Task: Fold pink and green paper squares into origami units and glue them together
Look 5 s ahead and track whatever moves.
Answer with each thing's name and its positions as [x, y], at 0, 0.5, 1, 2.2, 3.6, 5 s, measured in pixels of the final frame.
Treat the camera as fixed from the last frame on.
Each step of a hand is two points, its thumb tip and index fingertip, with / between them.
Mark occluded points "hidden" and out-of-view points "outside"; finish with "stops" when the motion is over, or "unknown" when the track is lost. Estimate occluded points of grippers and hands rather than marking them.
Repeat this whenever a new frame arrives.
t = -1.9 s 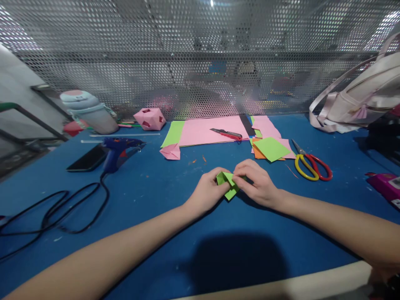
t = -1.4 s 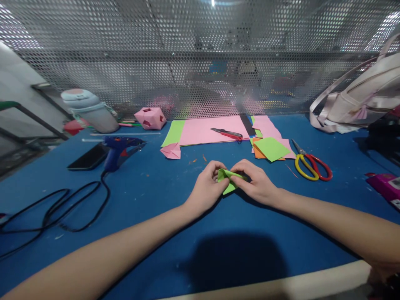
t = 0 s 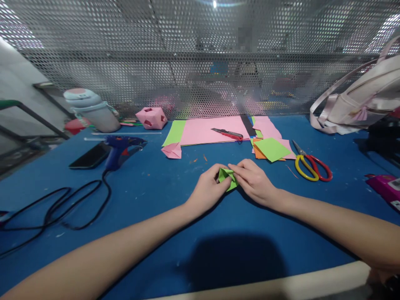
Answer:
left hand: [229, 177]/[231, 173] [228, 172]/[232, 175] stops
right hand: [237, 175]/[226, 166] [237, 173]/[227, 168] [235, 173]/[229, 173] [236, 174]/[234, 179] stops

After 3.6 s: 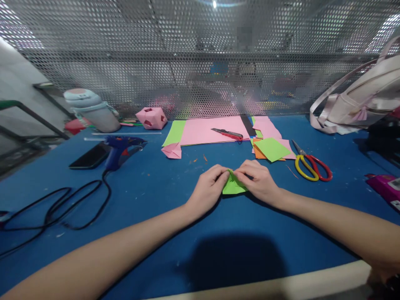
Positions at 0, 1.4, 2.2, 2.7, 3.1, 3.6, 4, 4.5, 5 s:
green folded origami unit: [233, 182] [229, 180] [229, 179] [230, 177] [231, 177] [231, 176] [230, 173] [232, 169] [230, 173]
left hand: [229, 173]/[234, 177] [227, 171]/[227, 173] [229, 173]/[229, 170] [227, 167]/[232, 165] [228, 167]/[236, 166] [227, 166]/[236, 168] [226, 165]/[232, 164] [227, 166]/[231, 163] [226, 167]/[230, 167]
right hand: [236, 173]/[235, 179] [237, 172]/[234, 177] [237, 171]/[230, 173] [234, 175]/[239, 177] [236, 171]/[234, 169] [239, 168]/[230, 169] [240, 172]/[234, 172] [236, 172]/[230, 166] [239, 170]/[234, 168]

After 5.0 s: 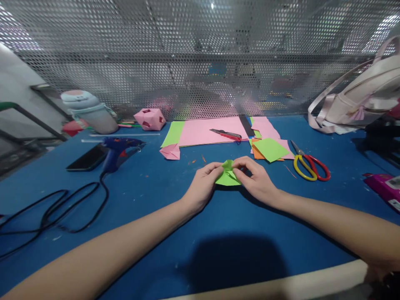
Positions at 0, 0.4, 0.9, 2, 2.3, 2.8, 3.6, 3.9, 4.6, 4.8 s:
green folded origami unit: [228, 174] [229, 176] [229, 176] [231, 183] [230, 184] [230, 183] [228, 184] [229, 181] stops
left hand: [225, 168]/[229, 167] [227, 177]/[234, 169] [227, 177]/[229, 169] [229, 184]/[235, 172] [227, 183]/[234, 172] [228, 179]/[234, 172] [226, 178]/[237, 177] [226, 179]/[237, 171] [226, 176]/[237, 166] [227, 173]/[237, 166]
right hand: [237, 170]/[233, 169] [239, 171]/[227, 164] [239, 169]/[226, 161] [234, 172]/[228, 172] [235, 173]/[227, 172] [234, 172]/[228, 172] [230, 176]/[227, 178] [236, 175]/[229, 175] [237, 179]/[228, 175] [237, 180]/[227, 175]

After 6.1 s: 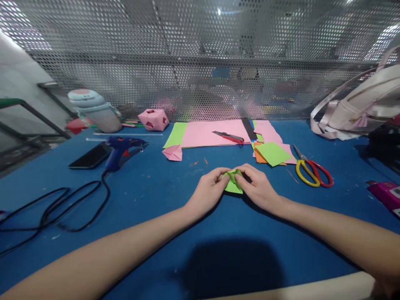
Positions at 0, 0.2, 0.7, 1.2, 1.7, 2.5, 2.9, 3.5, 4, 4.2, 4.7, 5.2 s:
left hand: [231, 176]/[235, 173] [228, 174]/[232, 173] [230, 177]/[230, 175] [228, 176]/[231, 177] [230, 177]/[232, 179] [231, 175]/[235, 180] stops
right hand: [237, 176]/[233, 178] [237, 177]/[232, 177] [237, 178]/[232, 177] [236, 179]/[232, 178] [236, 177]/[233, 179] [237, 178]/[236, 184] [236, 178]/[234, 183] [236, 180]/[239, 185] [234, 182]/[230, 180] [235, 181]/[230, 183] [237, 178]/[231, 180] [236, 180]/[232, 184]

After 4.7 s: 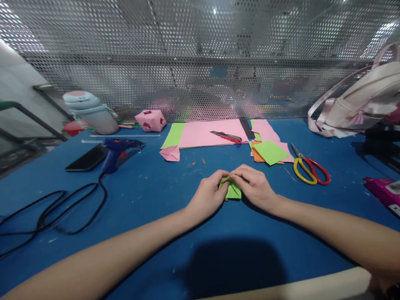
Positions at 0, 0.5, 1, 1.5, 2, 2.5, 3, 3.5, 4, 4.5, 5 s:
green folded origami unit: [233, 187] [232, 189] [232, 189] [231, 180] [231, 179] [229, 178] [230, 183] [230, 185] [230, 184] [227, 179] [226, 182]
left hand: [229, 182]/[234, 180] [228, 182]/[233, 181] [229, 181]/[231, 181] [227, 178]/[228, 172] [226, 174]/[229, 166] [224, 171]/[224, 169] [224, 173]/[229, 174] [226, 175]/[231, 176] [226, 175]/[228, 177] [223, 173]/[223, 175] [225, 178]/[223, 179]
right hand: [234, 177]/[228, 180] [233, 179]/[230, 184] [234, 178]/[228, 180] [235, 172]/[235, 176] [235, 171]/[233, 174] [235, 171]/[229, 170] [234, 174]/[231, 176] [233, 176]/[230, 177] [234, 174]/[230, 176] [234, 173]/[232, 171] [232, 177]/[230, 177]

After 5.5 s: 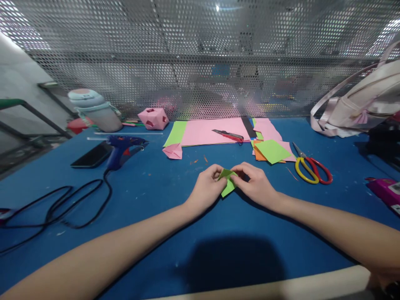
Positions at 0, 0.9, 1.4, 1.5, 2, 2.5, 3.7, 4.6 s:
green folded origami unit: [227, 182] [229, 183] [232, 185] [232, 185] [230, 179] [231, 183] [234, 172] [241, 170]
pink folded origami unit: [173, 151] [173, 151] [173, 151] [173, 151] [173, 151] [173, 151] [214, 156] [229, 185]
left hand: [228, 178]/[227, 177] [229, 172]/[233, 172] [231, 174]/[237, 174] [230, 174]/[235, 176] [226, 169]/[227, 170] [229, 171]/[232, 170] [215, 155]/[216, 150] [229, 181]/[228, 179]
right hand: [234, 176]/[231, 175] [236, 176]/[232, 175] [237, 173]/[234, 177] [237, 173]/[235, 177] [236, 173]/[234, 171] [236, 172]/[232, 174] [238, 169]/[236, 165] [245, 165]/[243, 165]

